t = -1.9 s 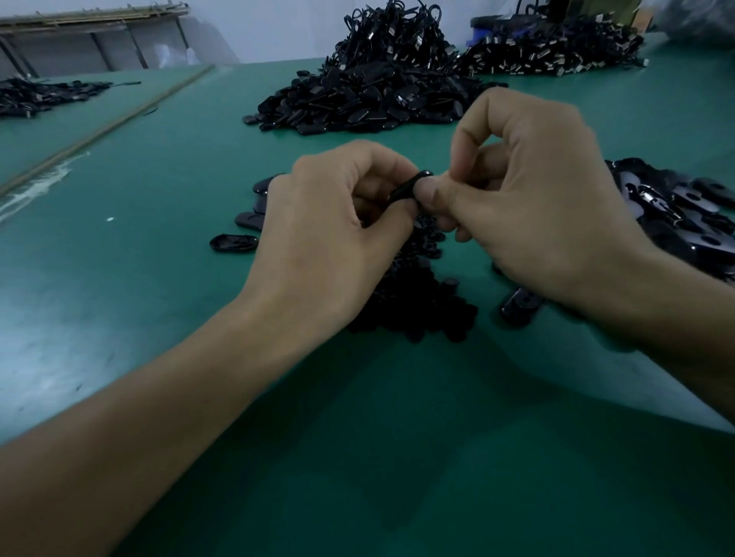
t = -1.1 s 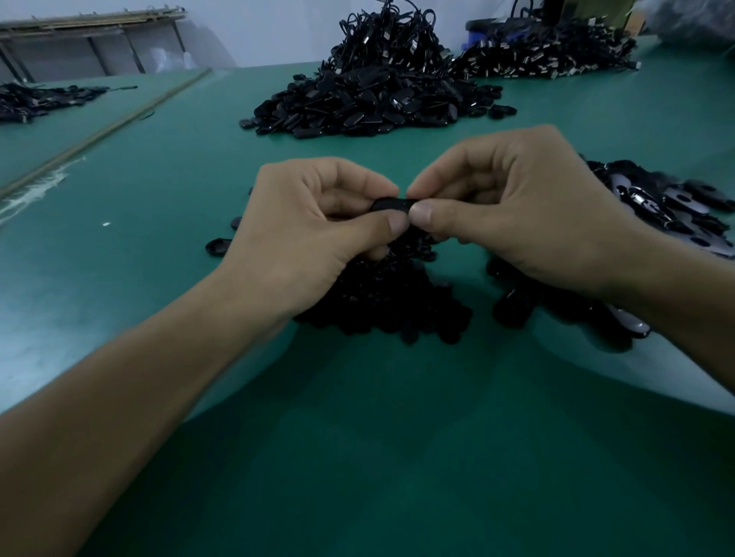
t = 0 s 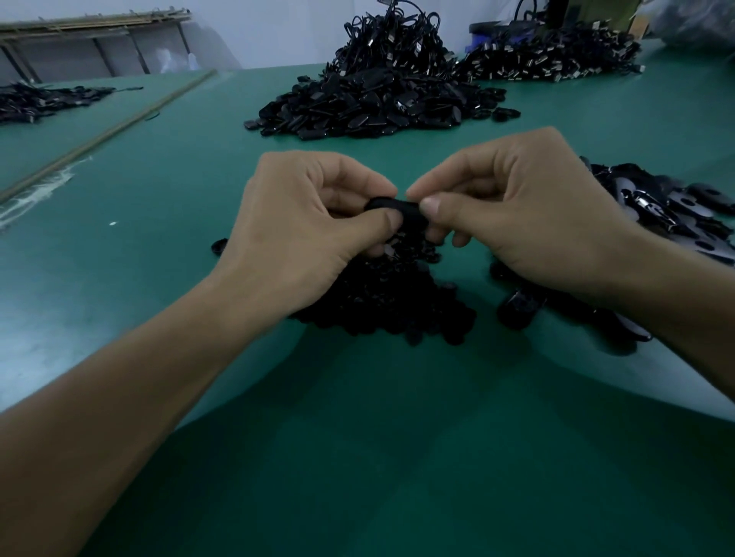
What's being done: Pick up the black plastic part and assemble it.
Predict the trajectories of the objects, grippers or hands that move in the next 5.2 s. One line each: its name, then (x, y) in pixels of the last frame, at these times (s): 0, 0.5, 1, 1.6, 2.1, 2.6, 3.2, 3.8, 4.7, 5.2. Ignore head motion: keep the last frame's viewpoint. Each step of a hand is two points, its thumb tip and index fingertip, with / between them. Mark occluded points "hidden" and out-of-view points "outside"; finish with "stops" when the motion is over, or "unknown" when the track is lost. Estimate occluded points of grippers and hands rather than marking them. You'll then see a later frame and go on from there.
black oval plastic shell: (396, 210) (285, 190) (289, 207) hidden hidden hidden hidden hidden hidden hidden
black oval plastic shell: hidden hidden (455, 226) (459, 237) (453, 231) (404, 201) (384, 185) (377, 193) (396, 199) (402, 201)
small round black button: hidden hidden hidden hidden hidden hidden hidden (438, 260) (421, 193) (416, 198)
left hand: (397, 218)/(391, 199) (291, 181)/(274, 179) (294, 199)/(282, 201) (345, 181)/(345, 191) (392, 205)/(394, 202) (397, 202)/(402, 198) (373, 171)/(377, 189) (369, 194)/(370, 185) (387, 213)/(388, 197) (402, 210)/(405, 192)
right hand: (424, 203)/(411, 201) (443, 220)/(416, 201) (459, 209)/(431, 188) (455, 235)/(437, 216) (444, 237)/(454, 230) (423, 214)/(413, 203) (450, 233)/(456, 237) (434, 264)/(430, 262) (418, 199)/(427, 192) (418, 195)/(415, 196)

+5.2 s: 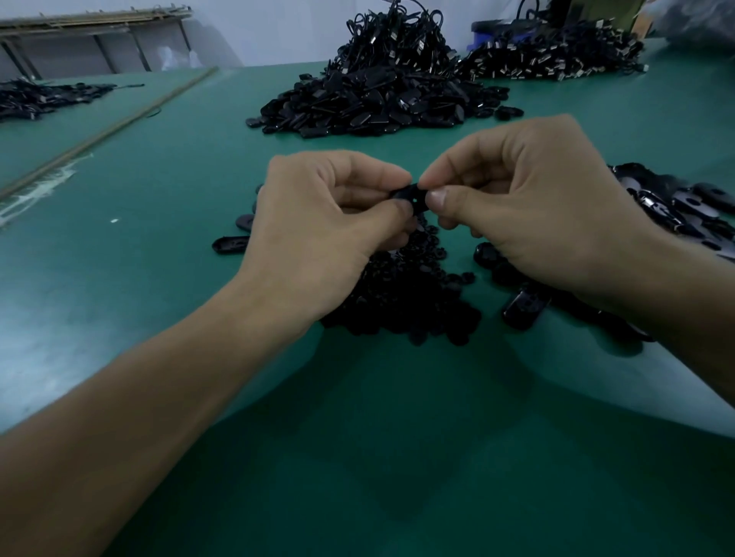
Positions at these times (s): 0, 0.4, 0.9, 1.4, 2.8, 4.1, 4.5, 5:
black oval plastic shell: (408, 199) (414, 203) (396, 200) (408, 202) (293, 179) hidden hidden hidden
black oval plastic shell: (490, 255) (490, 255) (490, 255) (490, 255) (498, 254) (422, 201) (414, 192) (388, 186)
left hand: (407, 209)/(410, 190) (416, 212)/(429, 186) (405, 205)/(411, 184) (412, 219)/(405, 193) (286, 178)/(286, 156) (413, 208)/(410, 195) (397, 198)/(399, 176) (379, 198)/(379, 179)
right hand: (423, 193)/(421, 194) (431, 204)/(432, 194) (423, 208)/(422, 196) (417, 215)/(422, 206) (488, 254)/(482, 239) (429, 195)/(434, 177) (437, 190)/(429, 177) (432, 254)/(434, 258)

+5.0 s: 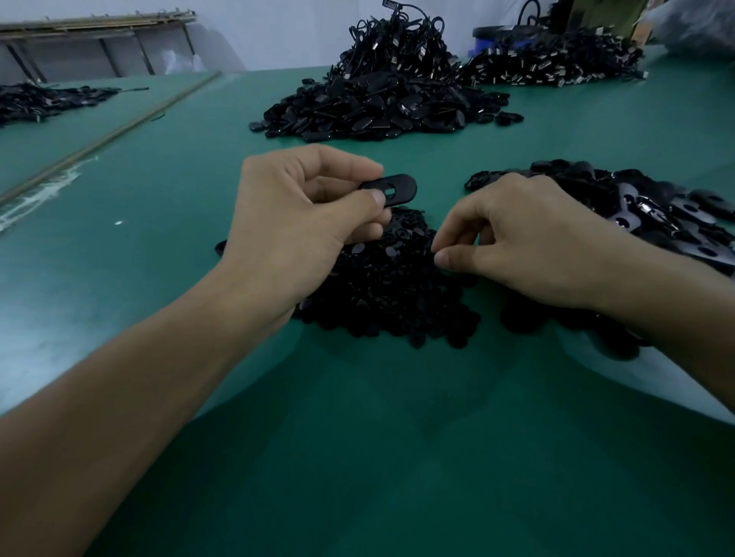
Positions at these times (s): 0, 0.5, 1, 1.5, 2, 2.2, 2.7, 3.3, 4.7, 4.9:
black oval plastic shell: (388, 191) (389, 200) (387, 201) (398, 200) (408, 195) (409, 197) (416, 196) (396, 207) (407, 216) (406, 217)
small round black button: hidden (450, 216) (443, 196) (433, 192) (421, 187) (421, 193) hidden hidden hidden hidden
left hand: (379, 202)/(380, 184) (381, 211)/(381, 192) (379, 212)/(380, 192) (393, 212)/(392, 192) (404, 210)/(405, 189) (415, 208)/(413, 189) (416, 213)/(420, 183) (409, 214)/(417, 189) (413, 234)/(397, 206) (410, 236)/(399, 207)
right hand: (431, 258)/(433, 262) (445, 196)/(437, 211) (433, 207)/(437, 201) (435, 189)/(422, 173) (419, 191)/(424, 185) (423, 193)/(423, 189) (430, 197)/(434, 188) (425, 214)/(423, 209) (414, 221)/(420, 220) (416, 223)/(422, 222)

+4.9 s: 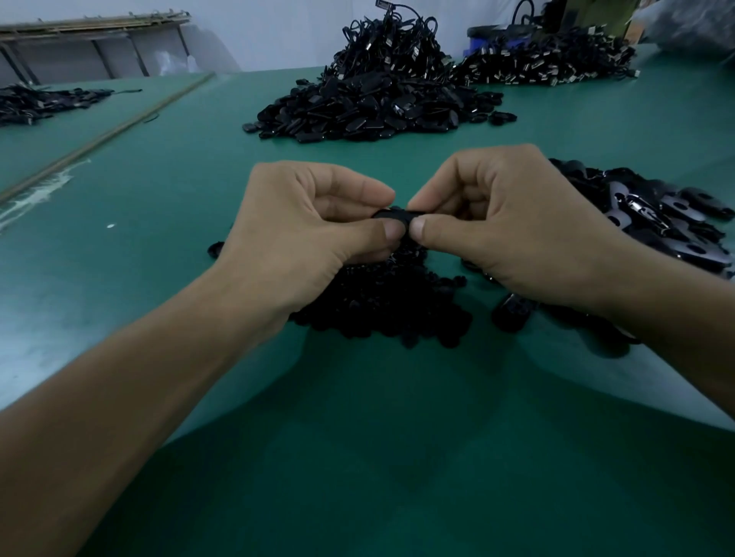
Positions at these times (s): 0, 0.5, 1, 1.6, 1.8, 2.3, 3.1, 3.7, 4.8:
black oval plastic shell: (397, 218) (399, 220) (304, 193) (288, 209) (290, 210) hidden hidden hidden hidden
black oval plastic shell: (481, 261) (481, 261) (481, 261) (473, 225) (447, 209) (408, 212) (389, 209) (354, 183) (388, 202)
left hand: (402, 238)/(390, 209) (408, 236)/(394, 206) (308, 186)/(296, 175) (290, 204)/(282, 200) (284, 182)/(286, 182) (391, 191)/(391, 217) (403, 218)/(396, 192) (363, 177)/(369, 144) (385, 218)/(386, 196)
right hand: (408, 224)/(413, 223) (413, 227)/(417, 228) (478, 223)/(455, 240) (453, 231)/(452, 226) (435, 206)/(425, 203) (398, 225)/(415, 205) (415, 211)/(408, 200) (435, 267)/(439, 266) (412, 214)/(404, 212)

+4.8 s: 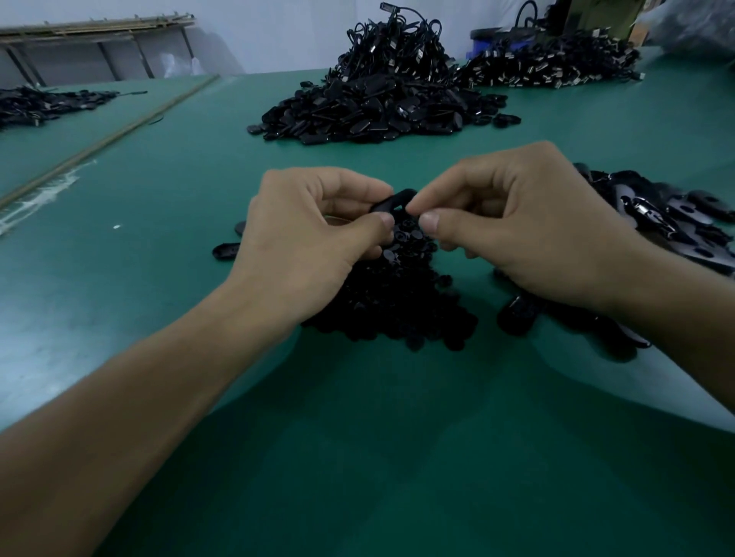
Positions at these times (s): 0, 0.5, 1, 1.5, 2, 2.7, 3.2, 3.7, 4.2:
black oval plastic shell: (394, 206) (405, 209) (406, 203) (407, 206) (399, 222) (409, 223) (408, 223) (405, 226) (401, 232)
small round black button: (415, 217) (430, 202) (418, 196) hidden hidden hidden hidden hidden hidden
left hand: (390, 221)/(392, 199) (399, 222)/(398, 199) (409, 225)/(406, 201) (411, 223)/(412, 199) (407, 227)/(419, 207) (413, 238)/(405, 201) (412, 240)/(399, 206) (410, 241)/(400, 210) (406, 243)/(397, 219)
right hand: (417, 217)/(410, 215) (428, 212)/(425, 200) (418, 200)/(422, 193) (418, 209)/(421, 203) (422, 219)/(414, 214) (421, 235)/(415, 221) (420, 233)/(420, 227) (416, 234)/(419, 234) (411, 238)/(408, 235)

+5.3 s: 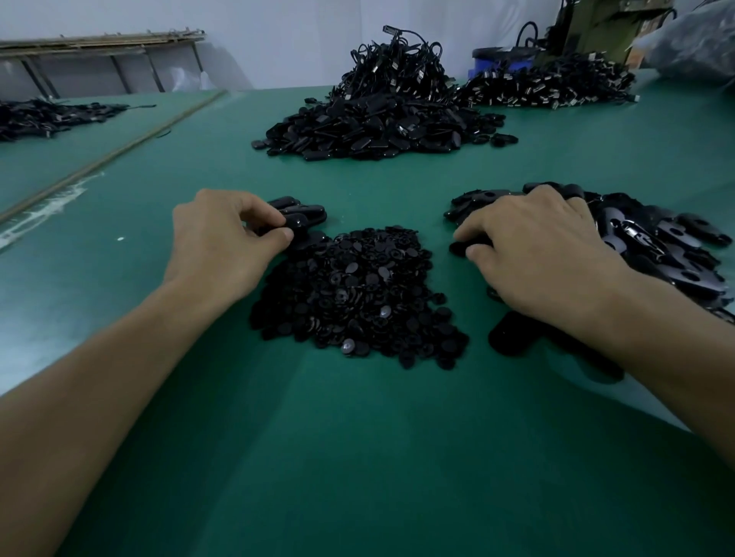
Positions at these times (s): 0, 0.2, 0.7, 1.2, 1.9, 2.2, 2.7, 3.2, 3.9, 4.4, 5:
black oval plastic shell: (470, 246) (461, 249) (463, 246) (417, 227) (403, 220) (400, 222) (387, 215) (371, 214) (385, 223) (401, 214) (396, 216)
small round black button: hidden hidden hidden hidden hidden hidden hidden (415, 251) (425, 214) (427, 203) (415, 209)
left hand: (289, 226)/(285, 222) (289, 225)/(287, 223) (287, 217)/(284, 219) (405, 226)/(400, 217) (390, 214)/(385, 217) (392, 218)/(395, 211) (370, 212)/(377, 213) (358, 208)/(367, 197) (373, 229)/(378, 211) (390, 222)/(394, 201) (393, 225)/(394, 199)
right hand: (471, 237)/(456, 237) (450, 247)/(442, 230) (449, 265)/(449, 231) (424, 228)/(405, 218) (419, 229)/(404, 218) (422, 219)/(409, 191) (404, 287)/(411, 286) (413, 250)/(415, 255) (422, 214)/(419, 209) (432, 201)/(421, 188) (415, 210)/(418, 204)

